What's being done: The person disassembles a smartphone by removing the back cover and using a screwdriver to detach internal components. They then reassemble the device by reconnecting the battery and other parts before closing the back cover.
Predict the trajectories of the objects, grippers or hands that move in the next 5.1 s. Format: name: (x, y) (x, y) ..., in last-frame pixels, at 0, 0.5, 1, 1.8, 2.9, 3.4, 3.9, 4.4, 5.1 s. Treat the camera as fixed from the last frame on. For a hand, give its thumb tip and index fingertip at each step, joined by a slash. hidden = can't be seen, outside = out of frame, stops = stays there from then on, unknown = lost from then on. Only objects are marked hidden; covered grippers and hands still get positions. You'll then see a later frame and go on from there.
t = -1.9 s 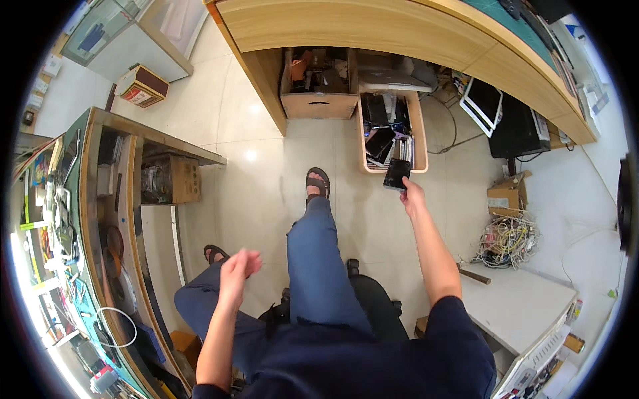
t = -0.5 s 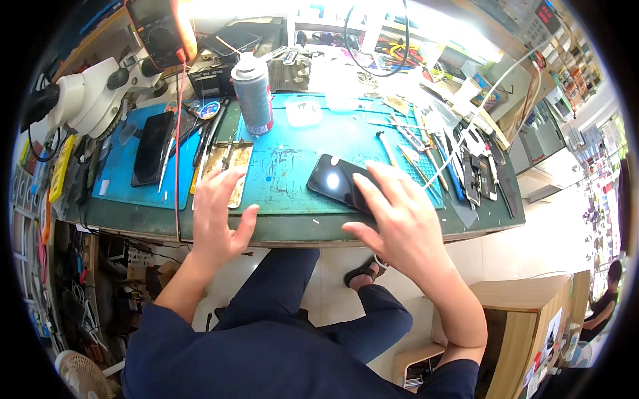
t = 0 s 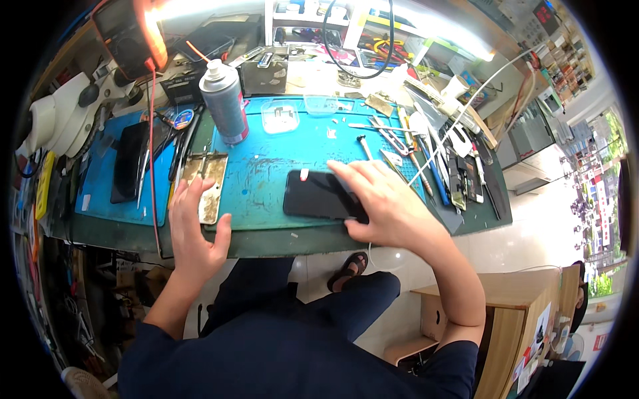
black smartphone: (327, 196) (327, 207) (327, 207) (326, 204) (325, 210) stops
small wooden-handled tool with black tip: (367, 152) (367, 152) (367, 152) (429, 132) (372, 207) (372, 211) (377, 212) stops
left hand: (221, 216)/(199, 176) (228, 232)/(197, 187) (234, 217)/(203, 170) (301, 233)/(310, 159) (295, 241)/(307, 164) (299, 242)/(324, 164) stops
right hand: (353, 221)/(338, 167) (395, 178)/(393, 142) (409, 189)/(408, 169) (415, 141)/(402, 138) (369, 235)/(358, 185) (370, 235)/(360, 190) (371, 237)/(360, 186) stops

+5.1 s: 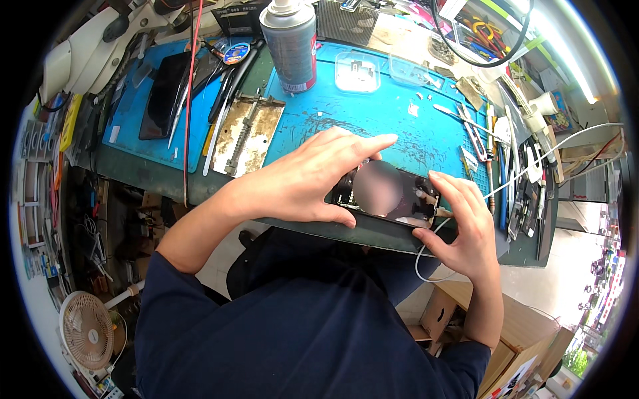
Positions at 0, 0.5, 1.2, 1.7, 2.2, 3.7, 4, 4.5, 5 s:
black smartphone: (386, 194) (388, 194) (389, 195) (392, 193) (391, 176) stops
metal tweezers with yellow band: hidden hidden hidden hidden hidden (451, 262) (440, 253) (414, 224) (391, 224)
small wooden-handled tool with black tip: (442, 212) (444, 215) (443, 217) (424, 245) (480, 210) hidden hidden hidden hidden
left hand: (346, 216)/(398, 137) (348, 215)/(398, 143) (351, 207)/(399, 147) (352, 165)/(386, 138) (345, 147)/(368, 111) (347, 153)/(378, 98) (351, 151)/(377, 96) stops
right hand: (423, 230)/(434, 177) (423, 228)/(434, 180) (427, 221)/(434, 182) (424, 240)/(433, 231) (472, 207)/(482, 200) (438, 251)/(447, 238) (427, 237)/(440, 222) (411, 202)/(423, 190) (389, 210)/(401, 198)

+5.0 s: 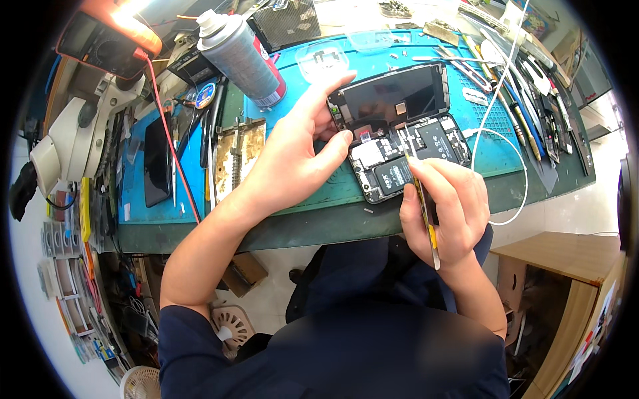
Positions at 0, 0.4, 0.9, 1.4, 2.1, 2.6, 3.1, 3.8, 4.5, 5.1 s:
metal tweezers with yellow band: (421, 198) (447, 188) (425, 184) (424, 192) (401, 193) (401, 195) (400, 194) (401, 193) stops
right hand: (414, 184)/(419, 162) (435, 174)/(446, 148) (419, 174)/(419, 153) (413, 179)/(411, 160) (399, 182)/(392, 163) (399, 187)/(394, 164) (402, 193)/(394, 163) (403, 193)/(395, 162) (402, 185)/(395, 161) (404, 179)/(395, 157)

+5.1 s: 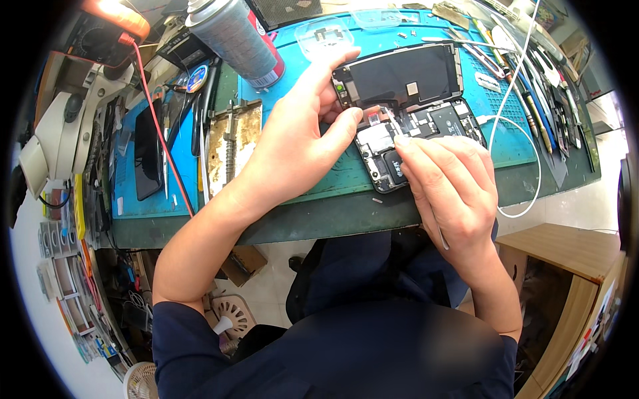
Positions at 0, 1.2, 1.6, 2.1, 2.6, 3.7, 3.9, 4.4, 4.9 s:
metal tweezers with yellow band: (416, 180) (414, 177) (417, 176) (419, 175) (468, 153) (436, 73) (433, 72) (427, 73) (438, 93)
right hand: (414, 166)/(406, 142) (417, 172)/(408, 138) (416, 168)/(409, 137) (410, 159)/(411, 135) (451, 144)/(453, 123) (398, 89)/(404, 92) (402, 91)/(408, 92) (399, 100)/(404, 98) (407, 96)/(422, 91)

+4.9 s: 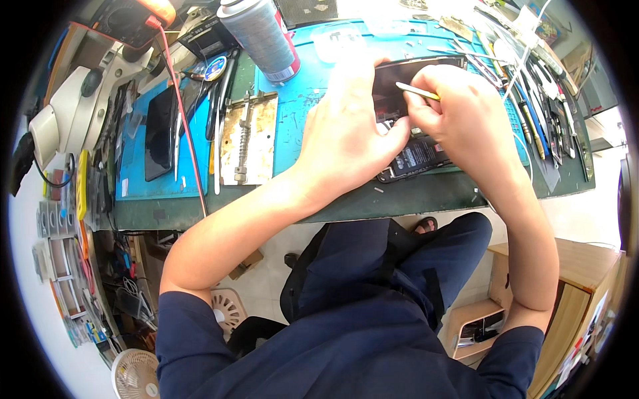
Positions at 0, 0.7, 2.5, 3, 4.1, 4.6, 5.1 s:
metal tweezers with yellow band: (439, 98) (443, 87) (435, 110) (437, 113) (441, 110) (415, 117) (448, 90)
left hand: (401, 119)/(379, 57) (402, 111)/(389, 60) (393, 120)/(392, 57) (386, 116)/(386, 59) (382, 104)/(387, 66) (383, 96)/(390, 62) (379, 91)/(389, 61)
right hand: (412, 99)/(425, 95) (423, 91)/(428, 74) (423, 93)/(421, 87) (422, 97)/(422, 87) (423, 98)/(426, 89) (405, 102)/(395, 78) (421, 91)/(427, 87)

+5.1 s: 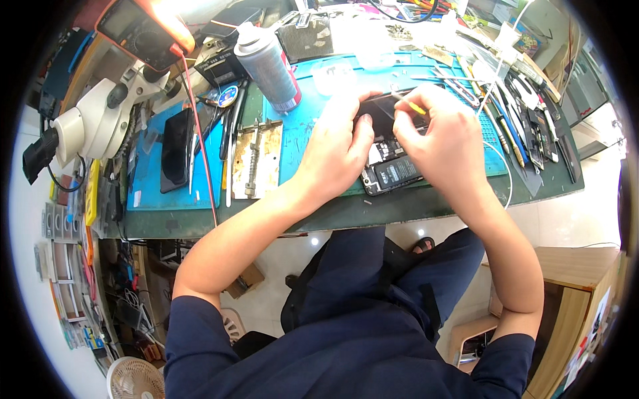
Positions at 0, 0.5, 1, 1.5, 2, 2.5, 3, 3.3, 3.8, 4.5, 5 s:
metal tweezers with yellow band: (425, 113) (467, 96) (465, 113) (475, 123) (501, 105) (511, 98) (595, 131) (581, 138) (597, 157) (497, 366) (501, 134)
left hand: (367, 118)/(375, 92) (367, 117)/(377, 92) (366, 119)/(375, 94) (367, 119)/(376, 94) (366, 119)/(374, 95) (366, 119)/(375, 94) (369, 116)/(376, 91) (364, 110)/(370, 89) (358, 109)/(362, 94) (349, 110)/(360, 96) (353, 117)/(360, 97)
right hand: (402, 116)/(408, 112) (451, 110)/(456, 113) (449, 125)/(459, 129) (458, 131)/(467, 137) (476, 111)/(488, 120) (490, 105)/(500, 113) (579, 102)/(574, 101) (572, 112)/(570, 115) (583, 147)/(582, 140) (467, 379)/(426, 398) (504, 118)/(507, 117)

